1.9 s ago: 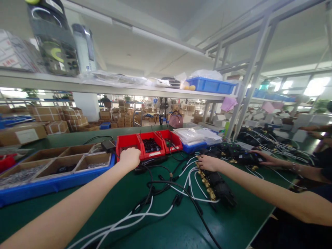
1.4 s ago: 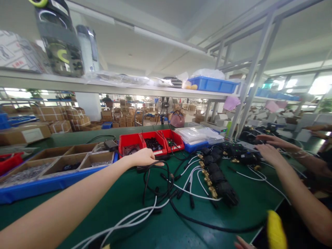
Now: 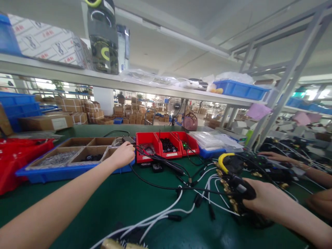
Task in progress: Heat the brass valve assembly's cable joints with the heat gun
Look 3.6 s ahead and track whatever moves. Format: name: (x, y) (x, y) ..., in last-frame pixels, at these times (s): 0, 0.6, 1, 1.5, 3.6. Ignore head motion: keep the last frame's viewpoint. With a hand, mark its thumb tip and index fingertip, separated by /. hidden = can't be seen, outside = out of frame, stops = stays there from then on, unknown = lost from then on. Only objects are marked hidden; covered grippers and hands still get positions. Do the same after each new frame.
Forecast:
black power tool with yellow hook: (241, 187) (215, 186) (215, 194) (224, 184) outside
slim black corded tool: (170, 166) (173, 169) (173, 169) (170, 169) (140, 189)
triple brass valve assembly with white cables: (122, 243) (122, 243) (122, 243) (122, 243) outside
left hand: (134, 155)/(131, 159) (179, 190)/(175, 194) (177, 172)/(173, 179) (159, 169)/(159, 167) outside
right hand: (245, 199)/(237, 194) (212, 201)/(211, 195) (216, 207)/(211, 204) (217, 193)/(216, 187) (159, 243)/(174, 223)

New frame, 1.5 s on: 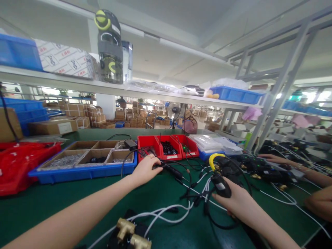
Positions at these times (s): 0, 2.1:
black power tool with yellow hook: (220, 184) (191, 236)
slim black corded tool: (170, 169) (143, 185)
triple brass valve assembly with white cables: (132, 236) outside
left hand: (160, 170)/(160, 168) outside
right hand: (214, 192)/(213, 187) (159, 228)/(173, 214)

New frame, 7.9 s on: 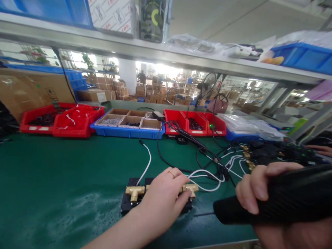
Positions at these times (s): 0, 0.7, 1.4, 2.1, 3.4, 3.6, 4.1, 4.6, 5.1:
black power tool with yellow hook: (285, 199) (269, 174) (259, 172) (250, 173) (255, 170) (251, 171) (273, 181) (233, 176) (233, 179)
triple brass valve assembly with white cables: (174, 196) (178, 202) (179, 203) (178, 203) (178, 203) (178, 203) (177, 202) (174, 206) (174, 206)
left hand: (190, 192)/(192, 190) (191, 190)/(188, 196) (191, 191)/(187, 198) (192, 191)/(187, 196) (190, 191)/(188, 197) (190, 191)/(188, 197) (190, 191)/(188, 197) (190, 190)/(193, 196) (191, 191)/(192, 197)
right hand: outside/(265, 173) outside/(230, 166) (318, 177)/(225, 166) (274, 168)/(223, 162) (312, 182)/(227, 165) (303, 176)/(228, 168) unknown

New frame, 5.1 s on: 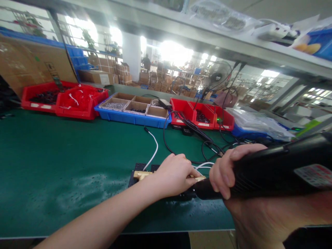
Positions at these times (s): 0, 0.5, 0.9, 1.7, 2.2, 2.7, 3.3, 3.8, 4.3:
black power tool with yellow hook: (278, 172) (265, 163) (294, 163) (255, 168) (253, 169) (254, 164) (286, 180) (231, 167) (222, 163)
left hand: (197, 180)/(198, 185) (193, 179)/(196, 186) (195, 181)/(195, 186) (184, 188)/(183, 188) (182, 187)/(179, 187) (184, 187)/(182, 187) (181, 183)/(180, 181) (178, 180)/(177, 184) (177, 179)/(176, 188)

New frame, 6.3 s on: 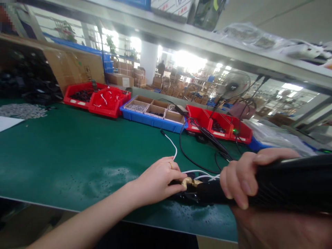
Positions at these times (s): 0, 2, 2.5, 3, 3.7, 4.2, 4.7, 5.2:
black power tool with yellow hook: hidden (230, 159) (220, 155) (242, 158) (219, 157) (209, 154) (211, 157) (184, 155)
triple brass valve assembly with white cables: (194, 191) (187, 197) stops
single brass valve with white cable: hidden hidden hidden (169, 180) (166, 179) (165, 179) (163, 179) (155, 178)

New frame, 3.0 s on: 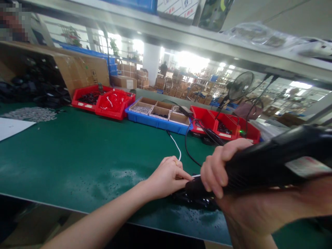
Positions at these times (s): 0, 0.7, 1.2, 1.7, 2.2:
black power tool with yellow hook: (267, 165) (241, 164) (229, 159) (235, 164) (204, 161)
single brass valve with white cable: (177, 183) (176, 182) (175, 182) (173, 182) (166, 180)
left hand: (193, 183)/(191, 189) (178, 187)/(183, 176) (180, 187)/(183, 179) (176, 180)/(179, 177) (175, 178)/(176, 184)

